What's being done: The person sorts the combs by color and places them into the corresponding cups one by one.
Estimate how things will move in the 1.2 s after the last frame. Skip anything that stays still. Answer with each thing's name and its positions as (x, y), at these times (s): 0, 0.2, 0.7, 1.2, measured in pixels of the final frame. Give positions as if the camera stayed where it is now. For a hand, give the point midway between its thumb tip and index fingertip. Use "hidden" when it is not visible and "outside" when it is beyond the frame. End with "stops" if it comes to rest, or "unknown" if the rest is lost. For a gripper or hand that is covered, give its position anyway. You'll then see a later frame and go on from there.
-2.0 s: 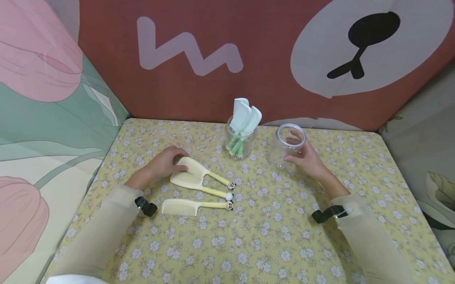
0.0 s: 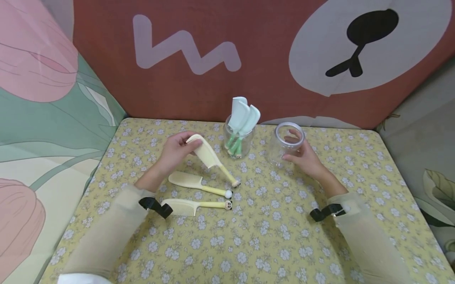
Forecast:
yellow comb with bear-face tip: (213, 160) (219, 157) (235, 143) (264, 110)
left hand: (204, 140) (210, 136) (231, 118) (264, 81)

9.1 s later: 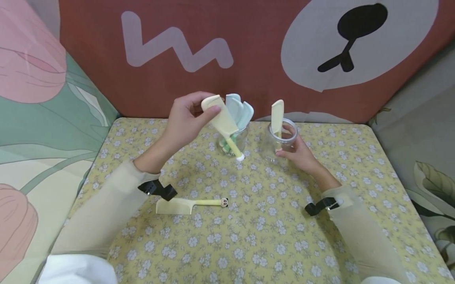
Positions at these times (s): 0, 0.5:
yellow comb with white tip: (225, 129) (250, 113)
left hand: (221, 105) (255, 88)

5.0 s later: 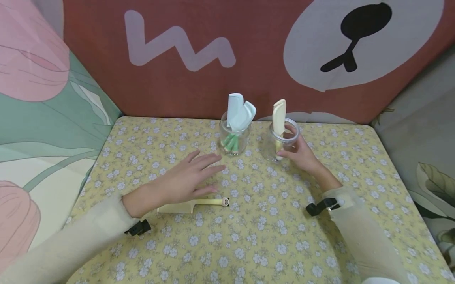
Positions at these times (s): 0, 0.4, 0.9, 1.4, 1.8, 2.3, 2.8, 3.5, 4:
yellow comb with bear-face tip: (191, 204) (191, 204) (192, 204) (191, 205) (190, 204) (183, 186) (197, 175) (240, 130) (273, 106)
left hand: (222, 180) (198, 190) (177, 201) (173, 206) (172, 202) (170, 171) (191, 159) (240, 110) (278, 80)

